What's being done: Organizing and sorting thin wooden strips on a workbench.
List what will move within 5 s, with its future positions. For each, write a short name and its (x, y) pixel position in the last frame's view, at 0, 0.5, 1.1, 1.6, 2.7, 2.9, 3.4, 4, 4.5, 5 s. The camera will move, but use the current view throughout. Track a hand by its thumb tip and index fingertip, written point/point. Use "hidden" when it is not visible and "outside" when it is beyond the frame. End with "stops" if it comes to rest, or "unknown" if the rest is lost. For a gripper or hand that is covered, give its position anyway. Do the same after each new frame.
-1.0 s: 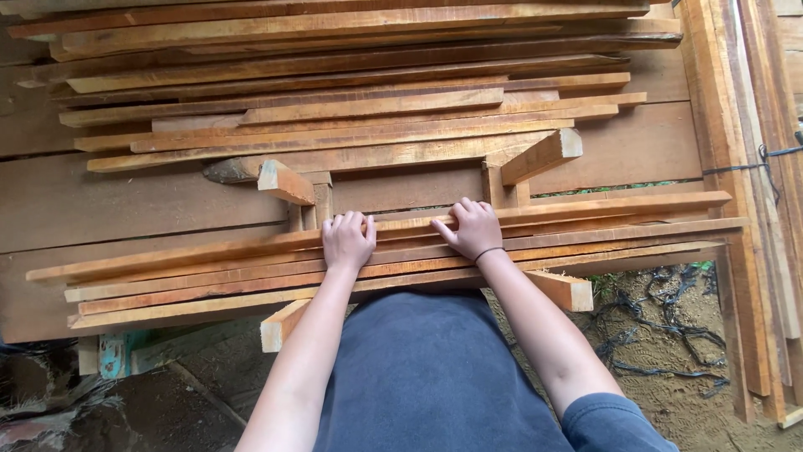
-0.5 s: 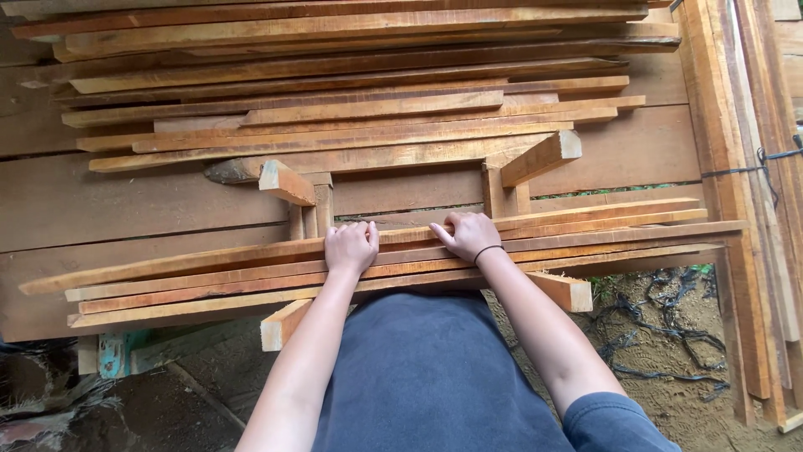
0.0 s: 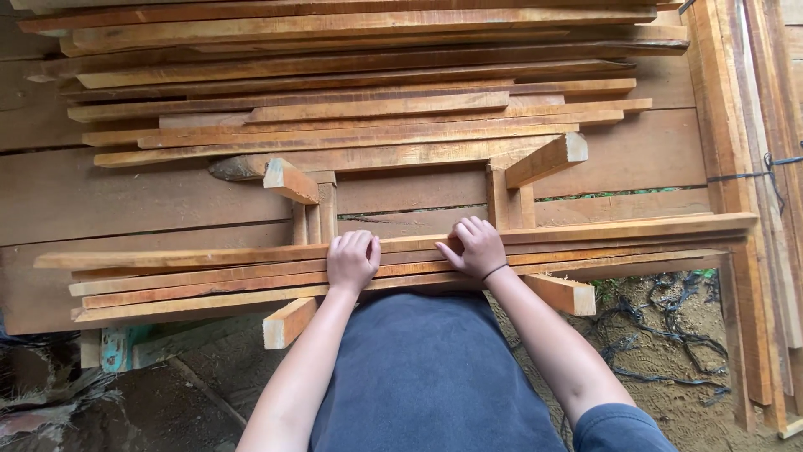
long golden wooden strip: (391, 245) (391, 241) (390, 238) (385, 195) (394, 190) stops
brown wooden strip with pale end: (406, 257) (406, 257) (405, 250) (400, 203) (409, 199) stops
reddish-orange wooden strip: (404, 269) (404, 265) (404, 261) (399, 216) (409, 213) stops
pale tapered wooden strip: (399, 281) (398, 277) (399, 274) (394, 227) (403, 229) (407, 237) (408, 259) (404, 265) (407, 272) (407, 272)
tan-brown wooden strip: hidden hidden hidden hidden hidden (392, 226) (392, 226) (392, 226) (392, 226) (394, 242)
left hand: (377, 237)/(372, 245) (364, 269)/(370, 274) (336, 248)/(341, 278) (348, 219)/(334, 241) (374, 265)/(359, 234) (372, 270)/(360, 239) (379, 272)/(362, 271) (381, 258)/(368, 268) (372, 255)/(371, 240) (376, 260)/(368, 241)
right hand: (439, 243)/(453, 236) (476, 264)/(472, 265) (481, 235)/(482, 255) (471, 195)/(478, 211) (464, 240)/(476, 222) (462, 247)/(471, 229) (454, 257)/(465, 251) (440, 259)/(452, 254) (444, 250)/(449, 235) (443, 250)/(454, 228)

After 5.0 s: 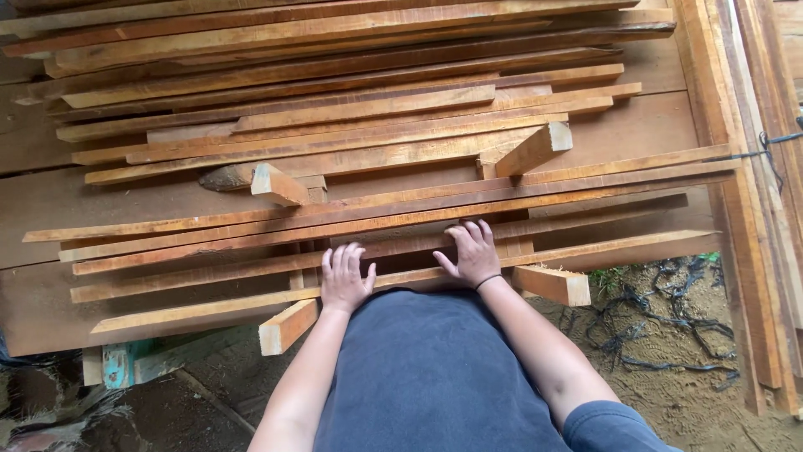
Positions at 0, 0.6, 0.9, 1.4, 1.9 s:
tan-brown wooden strip: (386, 247) (388, 267) (387, 268) (386, 258) (381, 267)
left hand: (371, 266)/(362, 248) (373, 256)/(361, 271) (374, 254)/(361, 272) (370, 253)/(360, 266) (371, 279)/(361, 258)
right hand: (437, 254)/(447, 230) (434, 259)/(447, 253) (429, 264)/(447, 260) (432, 257)/(448, 245) (434, 267)/(442, 244)

